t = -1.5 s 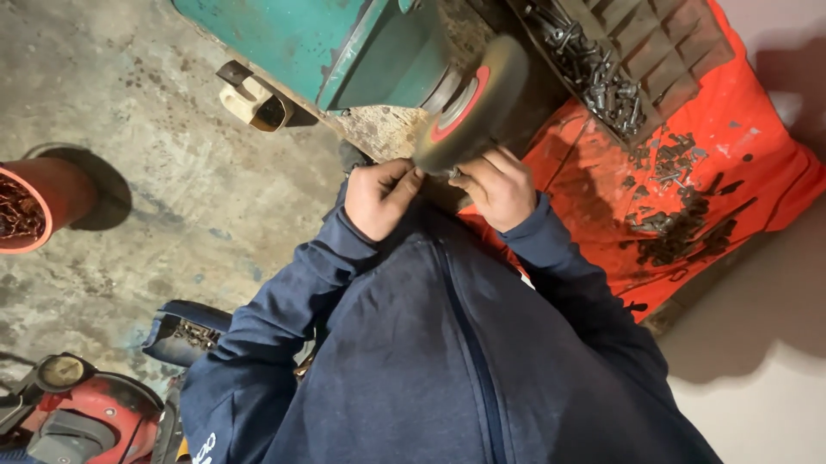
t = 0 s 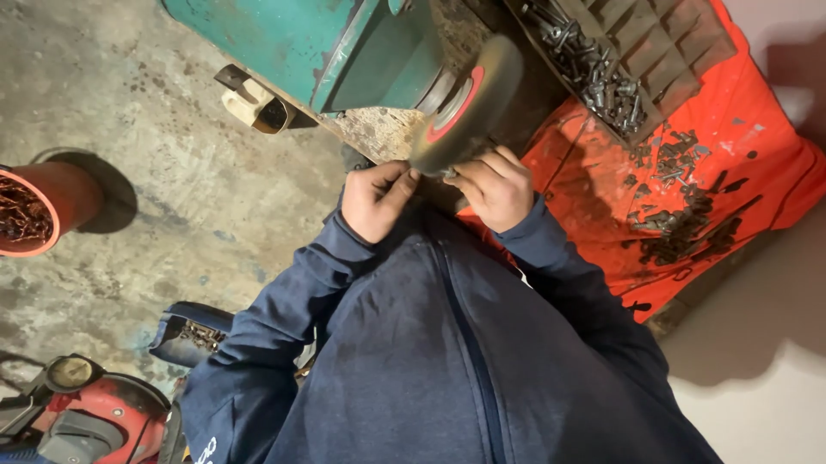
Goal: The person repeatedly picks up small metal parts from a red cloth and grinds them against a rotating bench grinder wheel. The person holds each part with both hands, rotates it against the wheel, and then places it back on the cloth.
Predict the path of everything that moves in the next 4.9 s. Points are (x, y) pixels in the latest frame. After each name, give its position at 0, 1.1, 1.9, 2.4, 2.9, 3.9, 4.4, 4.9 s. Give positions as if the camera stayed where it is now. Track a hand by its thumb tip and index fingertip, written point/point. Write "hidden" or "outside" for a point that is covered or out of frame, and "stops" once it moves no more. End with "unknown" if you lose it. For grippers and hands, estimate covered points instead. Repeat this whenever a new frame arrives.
small steel bolt: (432, 173) (432, 171) (406, 167) (427, 180) (434, 177) (427, 181) (420, 184) (428, 178)
left hand: (415, 174)/(414, 188) (416, 173)/(414, 185) (398, 169)/(404, 173) (418, 184)/(426, 178) (426, 181)/(437, 182) (422, 187)/(428, 192) (399, 173)/(409, 187) (423, 186)/(431, 176)
right hand: (453, 173)/(457, 168) (458, 173)/(456, 164) (441, 166)/(431, 162) (432, 191)/(440, 178) (443, 186)/(444, 186) (436, 204)/(441, 213) (436, 193)/(438, 182) (432, 188)/(438, 181)

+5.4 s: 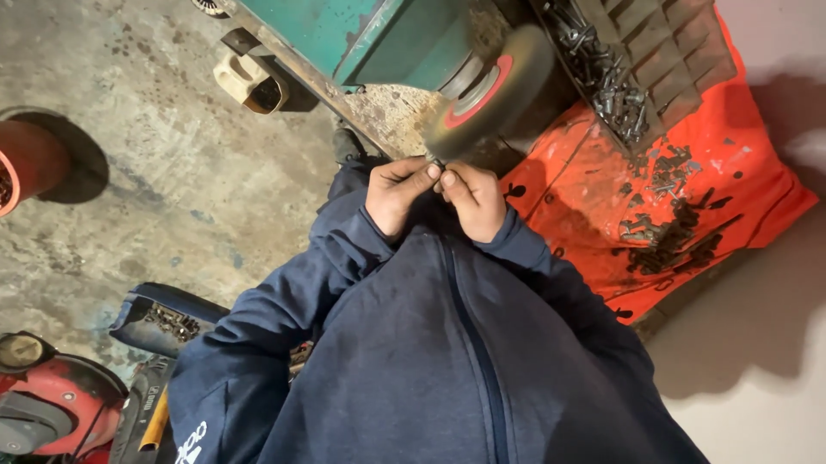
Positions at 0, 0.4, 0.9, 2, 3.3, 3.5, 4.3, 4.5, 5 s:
small steel bolt: (436, 164) (432, 161) (430, 158) (428, 154) (427, 151) (431, 153) (597, 127) (608, 108) hidden
left hand: (432, 171)/(442, 170) (429, 166)/(440, 170) (429, 164)/(430, 171) (425, 162)/(437, 172) (426, 161)/(424, 159) (429, 162)/(428, 162) (447, 212)/(448, 200) (453, 215)/(454, 210) (451, 212)/(440, 217)
right hand: (444, 174)/(440, 185) (452, 167)/(445, 185) (449, 165)/(455, 187) (448, 164)/(441, 184) (430, 160)/(419, 165) (432, 163)/(422, 160) (598, 130)/(600, 129) (607, 111)/(616, 116) (615, 186)/(614, 187)

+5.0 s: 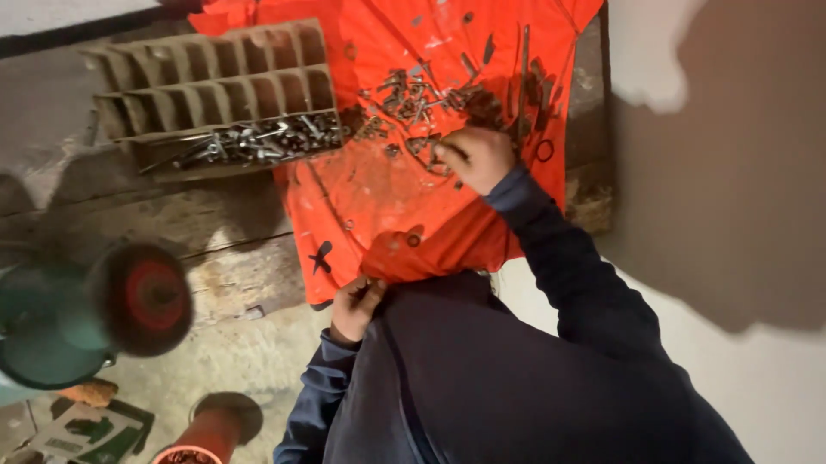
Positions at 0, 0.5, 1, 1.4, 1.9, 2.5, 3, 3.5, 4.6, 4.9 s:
longer steel bolt: hidden hidden hidden hidden hidden hidden (453, 70) (416, 143) (371, 221) (333, 277)
left hand: (381, 285)/(380, 295) (379, 288)/(376, 296) (370, 284)/(368, 283) (371, 283)/(369, 283) (368, 286)/(367, 286) (353, 296)/(355, 297) (333, 297)/(335, 298) (347, 299)/(349, 298) (351, 287)/(336, 263) (334, 299)/(321, 279)
right hand: (439, 148)/(444, 145) (438, 120)/(421, 117) (499, 81)/(498, 65) (455, 104)/(453, 95) (442, 89)/(450, 70) (444, 96)/(449, 69) (440, 79)/(448, 66) (411, 150)/(408, 141) (375, 229)/(372, 223) (337, 288)/(334, 280)

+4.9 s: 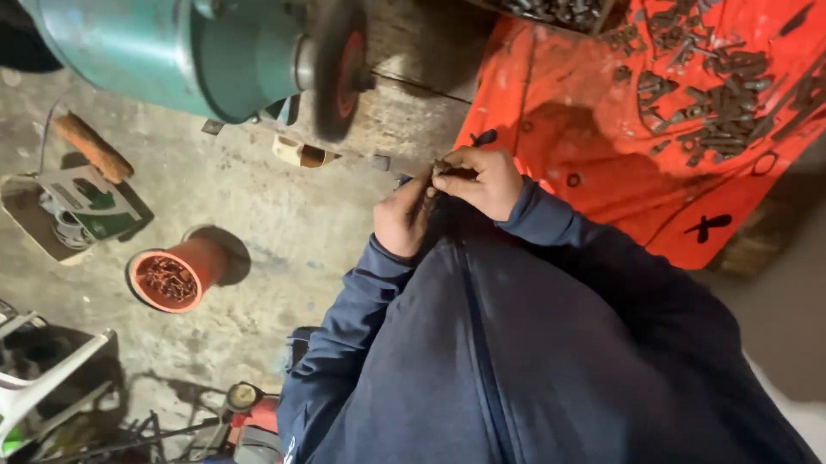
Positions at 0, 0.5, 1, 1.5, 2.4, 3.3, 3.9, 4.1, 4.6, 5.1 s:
longer steel bolt: (441, 168) (381, 190) (377, 169) (372, 164) (362, 170) (358, 170) (372, 169) (364, 167) (361, 172) (368, 170)
left hand: (431, 190)/(430, 164) (361, 201)/(359, 183) (354, 188)/(348, 182) (344, 176)/(347, 172) (335, 178)/(338, 170) (335, 177)/(342, 174) (350, 174)/(363, 180) (341, 175)/(352, 174) (347, 180)/(351, 186) (349, 177)/(357, 181)
right hand: (442, 180)/(439, 171) (401, 185)/(407, 201) (410, 160)/(410, 173) (408, 157)/(406, 175) (398, 161)/(398, 171) (391, 169)/(384, 164) (396, 149)/(388, 151) (394, 157)/(386, 156) (390, 160)/(382, 177) (400, 156)/(397, 170)

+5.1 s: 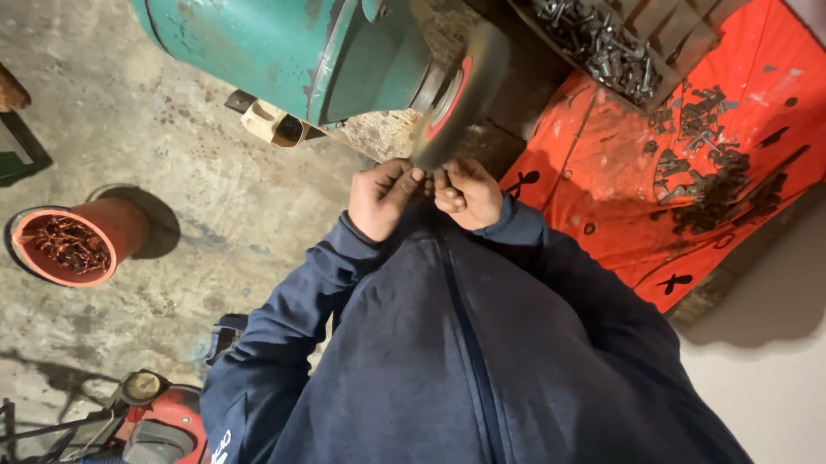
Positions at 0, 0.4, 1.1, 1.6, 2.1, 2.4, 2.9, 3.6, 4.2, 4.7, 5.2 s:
right hand: (455, 165)/(449, 177) (451, 165)/(447, 173) (458, 166)/(451, 174) (447, 166)/(441, 173) (444, 167)/(432, 170) (448, 170)/(435, 180) (440, 165)/(430, 177) (449, 166)/(443, 175) (464, 164)/(460, 178) (448, 166)/(444, 172) (456, 161)/(451, 171)

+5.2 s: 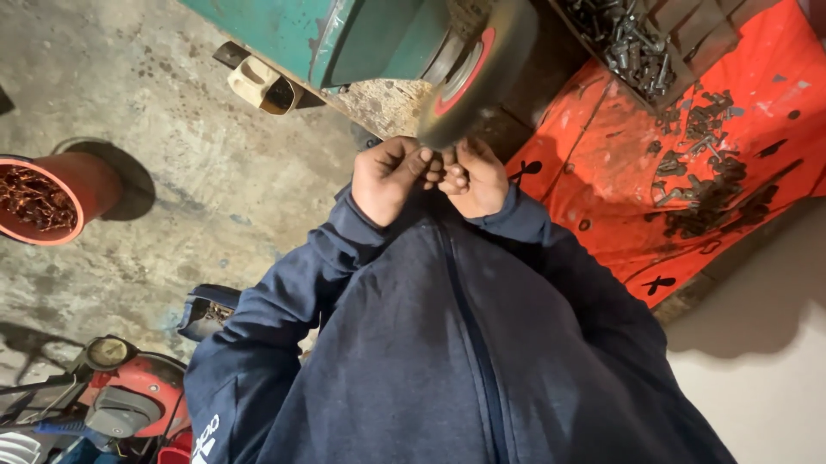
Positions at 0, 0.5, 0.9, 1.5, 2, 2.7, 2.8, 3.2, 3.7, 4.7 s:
right hand: (465, 142)/(459, 153) (456, 150)/(449, 154) (474, 152)/(463, 145) (460, 155)/(457, 157) (445, 159)/(444, 154) (448, 161)/(441, 159) (445, 168)/(443, 167) (430, 172)/(443, 151) (443, 153)/(449, 143) (439, 167)/(439, 171)

